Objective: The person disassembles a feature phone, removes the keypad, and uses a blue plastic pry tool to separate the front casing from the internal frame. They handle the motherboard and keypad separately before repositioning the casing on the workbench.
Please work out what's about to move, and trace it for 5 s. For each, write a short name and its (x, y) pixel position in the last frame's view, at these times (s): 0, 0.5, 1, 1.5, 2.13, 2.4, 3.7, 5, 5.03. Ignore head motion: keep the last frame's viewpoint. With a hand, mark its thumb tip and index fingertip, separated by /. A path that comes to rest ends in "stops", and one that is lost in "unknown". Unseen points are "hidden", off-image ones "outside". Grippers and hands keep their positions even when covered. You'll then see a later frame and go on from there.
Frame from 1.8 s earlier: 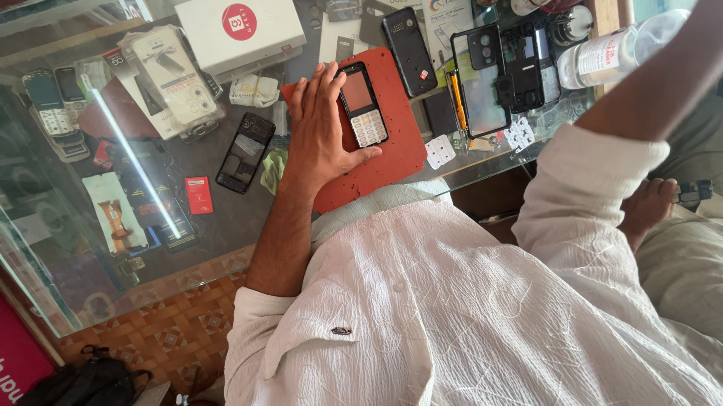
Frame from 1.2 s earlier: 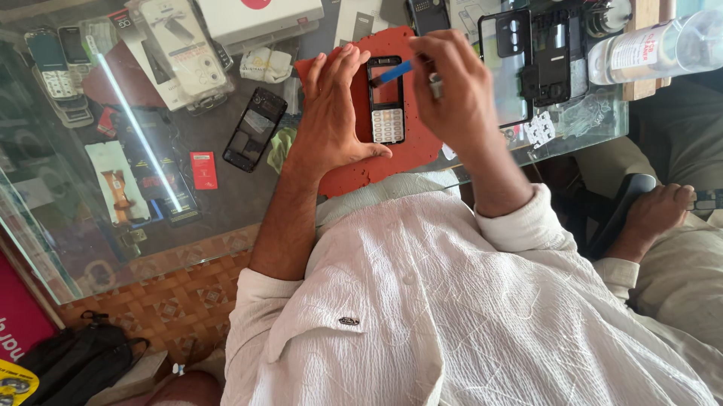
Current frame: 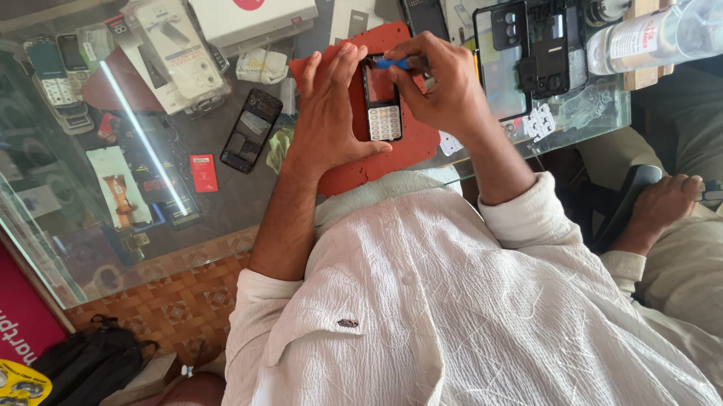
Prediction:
black phone front casing: (382, 98) (379, 94) (371, 81) (372, 79) (376, 85) (345, 80) (321, 28) stops
white rubber keypad: (385, 123) (384, 121) (377, 106) (379, 107) (383, 111) (325, 80) (347, 94) (370, 117) (370, 117)
blue double-ended brush tool: (402, 64) (402, 64) (392, 76) (402, 96) (432, 80) (483, 66) (451, 81) (416, 117) (418, 115)
left hand: (393, 152)/(352, 49) (397, 145)/(353, 49) (390, 124)/(355, 68) (390, 122)/(353, 67) (392, 128)/(348, 57) (334, 103)/(336, 88) (351, 112)/(344, 103) (376, 134)/(339, 86) (375, 135)/(339, 86)
right hand: (395, 64)/(400, 51) (398, 66)/(409, 51) (400, 77)/(411, 68) (409, 95)/(415, 87) (431, 80)/(446, 77) (482, 63)/(502, 58) (452, 81)/(463, 72) (414, 120)/(419, 111) (416, 118)/(421, 109)

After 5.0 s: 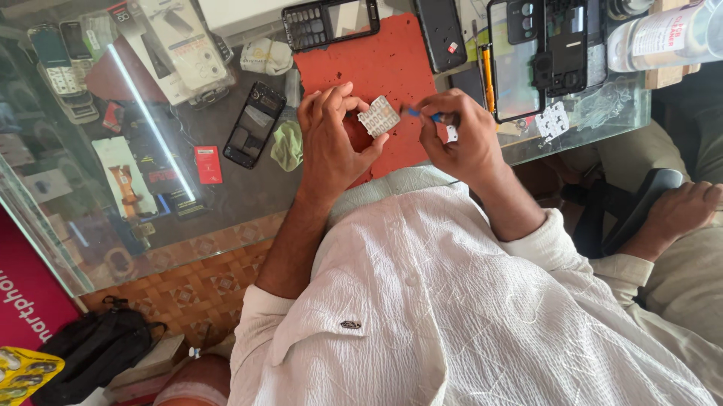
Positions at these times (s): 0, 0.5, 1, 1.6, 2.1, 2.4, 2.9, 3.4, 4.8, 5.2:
black phone front casing: (331, 21) (331, 21) (331, 21) (331, 21) (331, 21) (331, 21) (334, 23) (372, 96) (373, 75) (373, 75)
white rubber keypad: (380, 116) (379, 118) (351, 96) (305, 27) (306, 26) (305, 26) (310, 26) (351, 106) (352, 90) (352, 90)
blue double-ended brush tool: (429, 115) (411, 117) (445, 93) (443, 100) (438, 103) (439, 102) (440, 103) (453, 105) (425, 99) (409, 130)
black phone inner frame: (254, 125) (254, 125) (254, 125) (254, 125) (254, 125) (254, 125) (254, 125) (254, 125) (278, 114) (369, 135)
left hand: (384, 134)/(348, 84) (385, 135)/(349, 85) (359, 111)/(316, 68) (307, 49)/outside (314, 47)/outside (311, 47)/outside (322, 56)/outside (361, 125)/(351, 104) (301, 133)/(270, 97) (381, 157)/(363, 115)
right hand: (427, 118)/(433, 109) (405, 123)/(410, 114) (444, 91)/(458, 85) (441, 100)/(454, 90) (437, 103)/(448, 92) (436, 103)/(447, 91) (436, 103)/(447, 90) (448, 102)/(463, 92) (423, 101)/(435, 89) (402, 135)/(411, 116)

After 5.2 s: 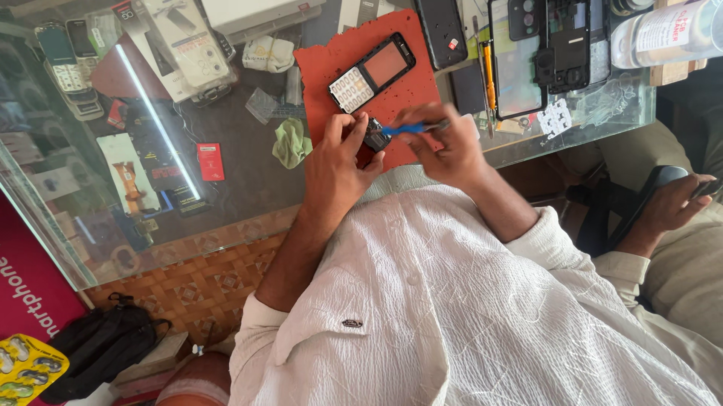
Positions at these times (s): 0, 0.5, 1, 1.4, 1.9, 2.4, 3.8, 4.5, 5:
blue double-ended brush tool: (411, 129) (403, 137) (408, 132) (401, 155) (403, 145) (399, 147) (394, 142) (394, 150) (395, 143)
right hand: (404, 134)/(413, 115) (403, 144)/(406, 131) (403, 148)/(406, 125) (409, 167)/(392, 147) (405, 168)/(386, 133) (402, 169)/(383, 133) (395, 158)/(378, 129) stops

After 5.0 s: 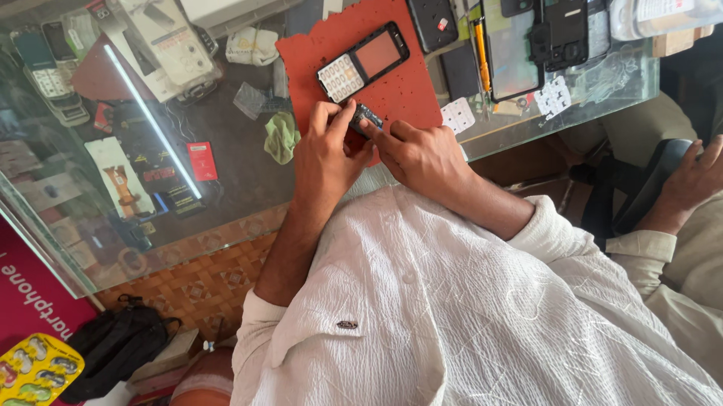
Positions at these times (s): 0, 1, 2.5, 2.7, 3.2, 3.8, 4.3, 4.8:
black phone front casing: (363, 62) (363, 62) (363, 62) (363, 62) (376, 58) (334, 48) stops
blue double-ended brush tool: (383, 134) (398, 126) (456, 86) (456, 95) (462, 100) (449, 97) (433, 96) (446, 85)
black phone inner frame: (363, 122) (360, 123) (358, 122) (370, 82) (377, 58) (335, 49) stops
red work mat: (358, 82) (358, 82) (358, 82) (358, 82) (367, 92) (366, 96) (353, 91) (349, 88)
left hand: (369, 143)/(352, 99) (377, 145)/(353, 102) (376, 137)/(352, 86) (385, 100)/(369, 41) (386, 85)/(372, 28) (350, 70)/(316, 17) (353, 66)/(314, 14) (355, 69)/(316, 9)
right hand: (381, 153)/(362, 121) (390, 130)/(405, 116) (438, 98)/(447, 79) (442, 101)/(449, 83) (447, 105)/(460, 86) (440, 106)/(455, 73) (425, 107)/(434, 78) (437, 97)/(451, 80)

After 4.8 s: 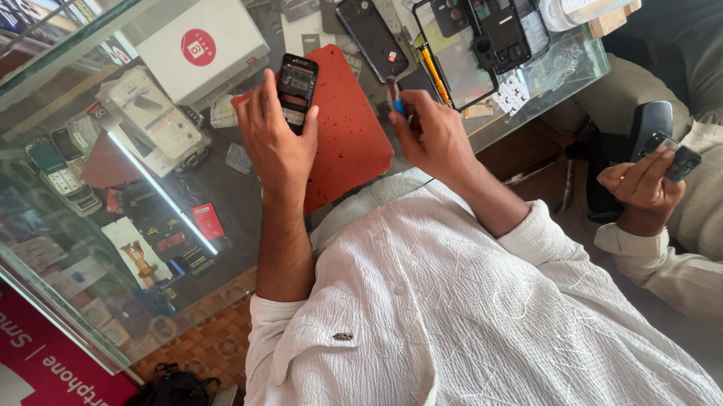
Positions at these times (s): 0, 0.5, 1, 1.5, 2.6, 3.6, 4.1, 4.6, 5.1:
black phone front casing: (294, 91) (336, 105) (336, 105) (337, 104) (337, 107) (332, 111) (334, 112) (329, 116) (326, 117)
blue double-ended brush tool: (398, 105) (394, 93) (372, 91) (367, 82) (370, 93) (379, 99) (398, 79) (358, 97) (354, 108)
black phone inner frame: (294, 92) (337, 105) (337, 105) (338, 105) (338, 108) (333, 111) (335, 112) (331, 115) (328, 117)
left hand: (315, 109)/(268, 69) (357, 121)/(317, 71) (357, 122)/(321, 72) (358, 122)/(321, 72) (360, 121)/(323, 72) (356, 123)/(314, 76) (355, 127)/(309, 76) (353, 130)/(308, 79) (348, 132)/(307, 79)
right hand: (393, 117)/(401, 100) (390, 96)/(393, 81) (364, 97)/(366, 86) (360, 88)/(360, 76) (361, 100)/(358, 86) (375, 96)/(378, 92) (389, 81)/(394, 72) (357, 97)/(355, 91) (347, 111)/(347, 105)

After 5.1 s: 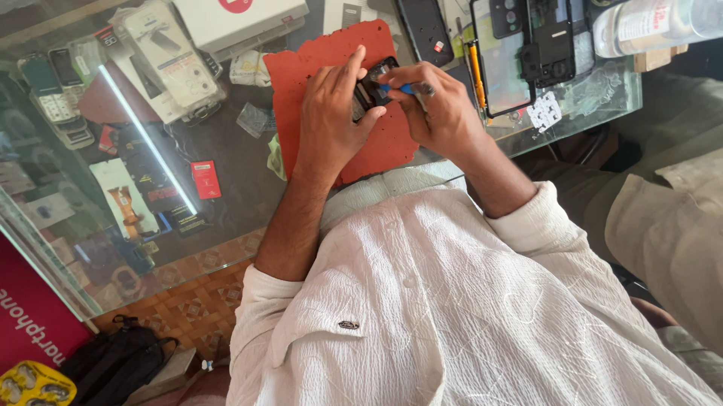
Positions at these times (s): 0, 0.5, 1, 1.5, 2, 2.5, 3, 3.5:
blue double-ended brush tool: (404, 88) (400, 82) (396, 87) (397, 92) (414, 87) (420, 84) (420, 101) (428, 86)
right hand: (395, 90)/(400, 83) (393, 87)/(393, 79) (390, 93)/(390, 84) (390, 92)/(391, 83) (408, 82)/(412, 78) (413, 88)/(417, 82) (414, 105)/(416, 93) (417, 99)/(424, 81)

